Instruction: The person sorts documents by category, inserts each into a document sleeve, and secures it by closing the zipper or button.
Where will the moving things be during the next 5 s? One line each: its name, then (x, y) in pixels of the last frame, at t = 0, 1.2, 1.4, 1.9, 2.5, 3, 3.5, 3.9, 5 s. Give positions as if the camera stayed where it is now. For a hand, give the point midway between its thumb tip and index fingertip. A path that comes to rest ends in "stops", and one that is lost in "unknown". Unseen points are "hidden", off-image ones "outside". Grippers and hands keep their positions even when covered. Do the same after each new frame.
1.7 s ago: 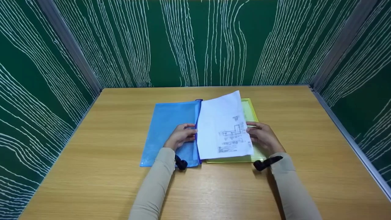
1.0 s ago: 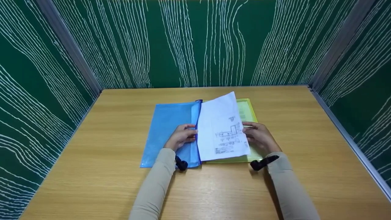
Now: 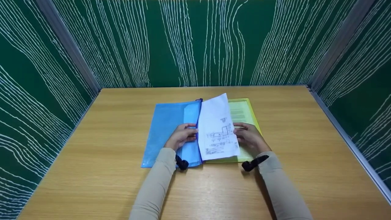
white sheet with technical drawing: (210, 129) (197, 131) (195, 130) (192, 131) (188, 132) (186, 133) (184, 133) (183, 133) (181, 134)
right hand: (241, 127) (227, 129) (226, 130) (223, 130) (220, 131) (217, 131) (215, 130) (214, 132) (212, 133)

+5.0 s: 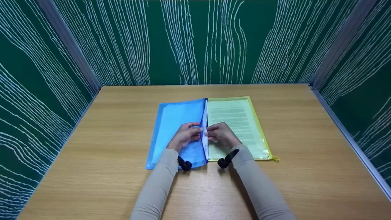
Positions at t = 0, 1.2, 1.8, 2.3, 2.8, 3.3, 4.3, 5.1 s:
white sheet with technical drawing: (181, 132) (179, 134) (179, 134) (179, 134) (180, 135) (179, 135) (180, 144) (180, 143)
blue zippered document sleeve: (179, 133) (178, 134) (179, 134) (179, 134) (178, 135) (178, 135) (179, 144) (179, 143)
left hand: (210, 125) (210, 130) (211, 130) (209, 122) (208, 112) (210, 112) (212, 122) (212, 122)
right hand: (213, 131) (215, 129) (220, 125) (222, 121) (226, 115) (225, 113) (216, 106) (211, 109)

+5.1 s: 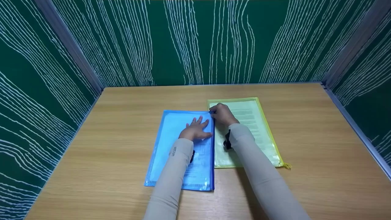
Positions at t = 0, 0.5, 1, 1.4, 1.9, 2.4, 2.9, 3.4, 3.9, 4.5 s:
right hand: (218, 111) (219, 112) (225, 109) (230, 111) (233, 112) (232, 112) (226, 114) (224, 114) (228, 116) (234, 117)

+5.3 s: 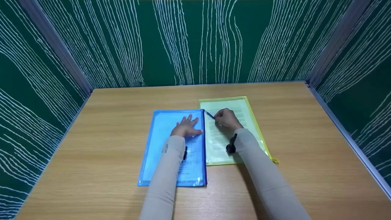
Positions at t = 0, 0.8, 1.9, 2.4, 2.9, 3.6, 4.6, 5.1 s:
right hand: (222, 118) (222, 120) (223, 122) (222, 123) (223, 124) (222, 126) (221, 128) (221, 129)

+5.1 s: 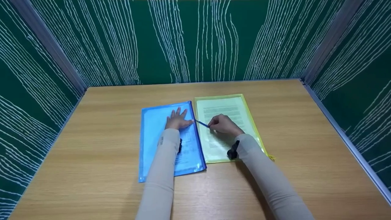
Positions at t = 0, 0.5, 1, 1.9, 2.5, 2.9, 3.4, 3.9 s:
white sheet with technical drawing: (171, 139) (170, 139) hidden hidden (162, 134) (161, 133) (160, 133) hidden
blue zippered document sleeve: (169, 139) (169, 139) hidden hidden (162, 134) (161, 133) (159, 133) hidden
right hand: (217, 127) (217, 129) (218, 132) (223, 143) (227, 148) (230, 151) (233, 153) unknown

